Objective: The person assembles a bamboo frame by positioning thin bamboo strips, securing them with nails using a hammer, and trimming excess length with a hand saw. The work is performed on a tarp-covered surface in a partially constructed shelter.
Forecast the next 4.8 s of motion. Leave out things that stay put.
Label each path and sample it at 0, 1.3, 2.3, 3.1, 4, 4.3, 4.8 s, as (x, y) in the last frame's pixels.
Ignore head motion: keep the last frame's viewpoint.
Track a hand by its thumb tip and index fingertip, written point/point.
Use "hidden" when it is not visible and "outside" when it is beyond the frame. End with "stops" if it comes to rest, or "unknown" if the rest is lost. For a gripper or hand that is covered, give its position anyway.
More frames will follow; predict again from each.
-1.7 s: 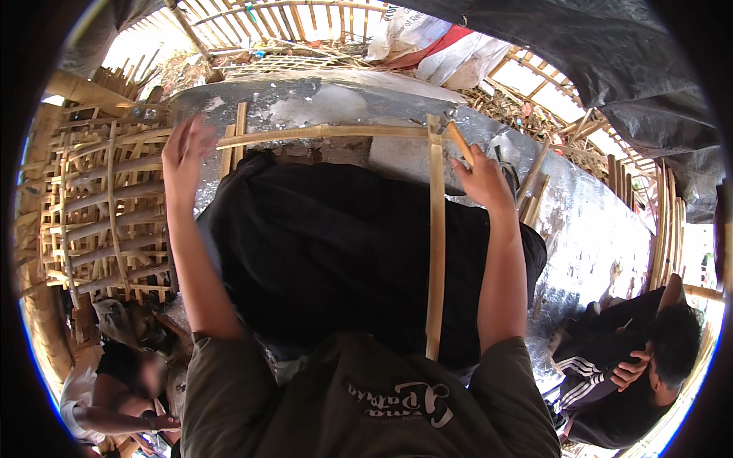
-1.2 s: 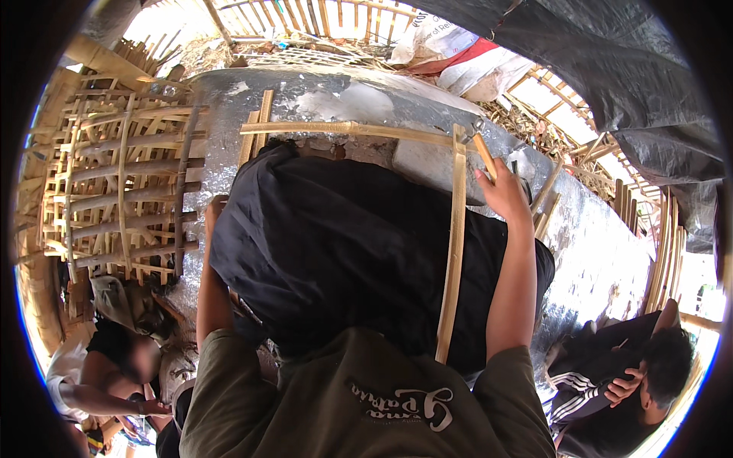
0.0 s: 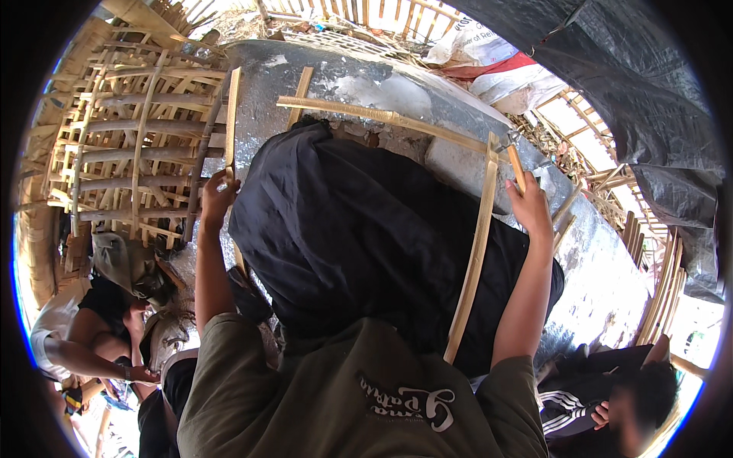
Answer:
hammer with wooden handle: (517, 167) (602, 195) (532, 204) (536, 172) (607, 212) (625, 230) (626, 232)
flat bamboo strip: (230, 160) (431, 106) (525, 102) (577, 101) (583, 138) (599, 127) (620, 110)
left hand: (235, 177)/(231, 171) (436, 125)/(480, 99) (557, 165)/(567, 168) (644, 102)/(626, 117) (651, 112)/(638, 131) (658, 123)/(646, 130) (658, 127)/(646, 132)
right hand: (508, 182)/(519, 180) (590, 192)/(591, 200) (538, 152)/(532, 154) (537, 165)/(533, 158) (603, 210)/(598, 215) (613, 234)/(609, 237) (620, 234)/(616, 232)

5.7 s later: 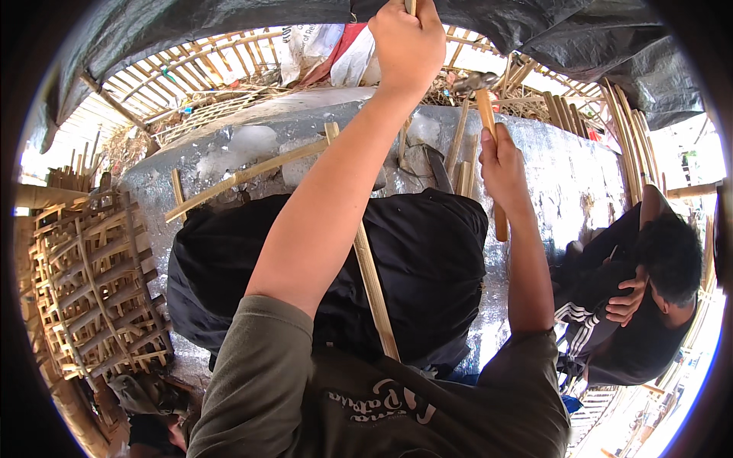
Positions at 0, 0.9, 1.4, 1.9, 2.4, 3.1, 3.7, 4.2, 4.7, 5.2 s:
hammer with wooden handle: (489, 132) (444, 147) (451, 141) (467, 143) (496, 217) (482, 304) stops
flat bamboo strip: (409, 80) (405, 80) (402, 89) (383, 82) (327, 120) (316, 132) (300, 155) (305, 117) (312, 124) (267, 132)
left hand: outside/(429, 18) outside/(420, 23) outside/(420, 21) outside/(397, 30) (253, 56)/(286, 68) (167, 108)/(218, 91) (152, 134)/(198, 110) (345, 166)/(348, 151) (347, 183)/(351, 172) (286, 181)/(297, 170)
right hand: (480, 135)/(482, 137) (450, 150)/(457, 152) (452, 152)/(456, 158) (472, 156)/(475, 160) (495, 222)/(498, 227) (497, 233)/(510, 228) (419, 205)/(433, 199) (359, 202)/(375, 203) (379, 202)/(387, 201) (483, 178)/(485, 184)

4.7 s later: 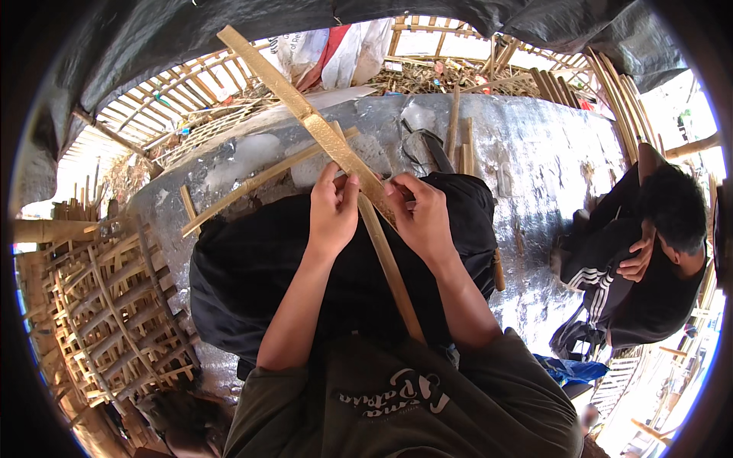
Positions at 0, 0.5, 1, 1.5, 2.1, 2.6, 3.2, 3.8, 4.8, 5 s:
flat bamboo strip: (315, 124) (273, 136) (283, 171) (294, 182) (292, 183) (296, 180) (310, 158) (297, 165) (289, 159) (283, 156)
long steel machete: (439, 155) (439, 155) (439, 155) (439, 155) (496, 130) (543, 113) (271, 186) (408, 71) (452, 47) (439, 30)
left hand: (355, 174)/(357, 164) (296, 180)/(305, 169) (287, 198)/(295, 189) (298, 209)/(308, 210) (301, 222)/(314, 218) (308, 221)/(308, 228) (315, 213)/(325, 217) (303, 210)/(313, 211) (294, 204)/(306, 211) (290, 202)/(304, 207)
right hand: (388, 188)/(394, 186) (481, 157)/(484, 162) unknown

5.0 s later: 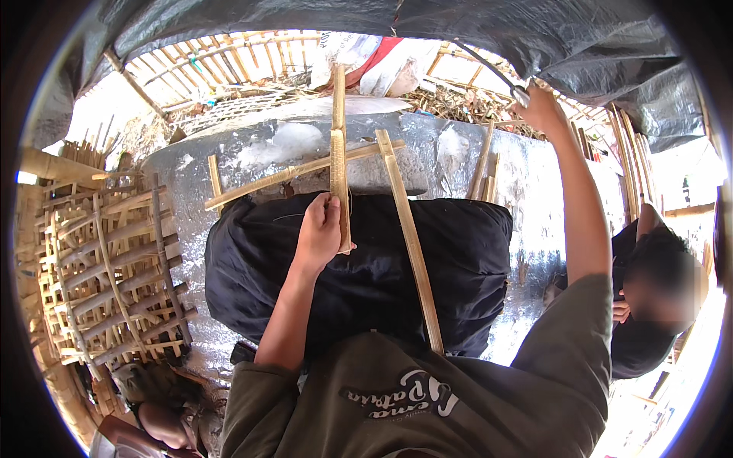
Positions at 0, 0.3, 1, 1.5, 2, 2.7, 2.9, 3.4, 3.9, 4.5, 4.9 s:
flat bamboo strip: (339, 151) (348, 149) (378, 157) (394, 161) (396, 165) (403, 161) (397, 168) (393, 173) (392, 167) (397, 184) (401, 167)
long steel machete: (495, 70) (396, 134) (310, 208) (314, 200) (357, 130) (305, 178) (353, 107) (330, 133) (291, 228) (367, 118) (303, 197)
left hand: (337, 197)/(348, 205) (346, 196)/(357, 203) (370, 215)/(374, 220) (375, 233)/(381, 237) (378, 243)/(386, 248) (373, 248)/(380, 254) (366, 256)/(374, 261) (357, 267)/(369, 264) (361, 264)/(370, 258) (360, 279)/(370, 276) (361, 282)/(365, 270)
right hand: (513, 108)/(526, 98) (443, 209)/(455, 195) (406, 272)/(408, 254) (410, 260)/(413, 241) (425, 212)/(428, 198) (422, 221)/(418, 202) (434, 188)/(433, 175) (427, 208)/(425, 195) (411, 250)/(406, 233) (447, 199)/(444, 183) (429, 236)/(425, 217)

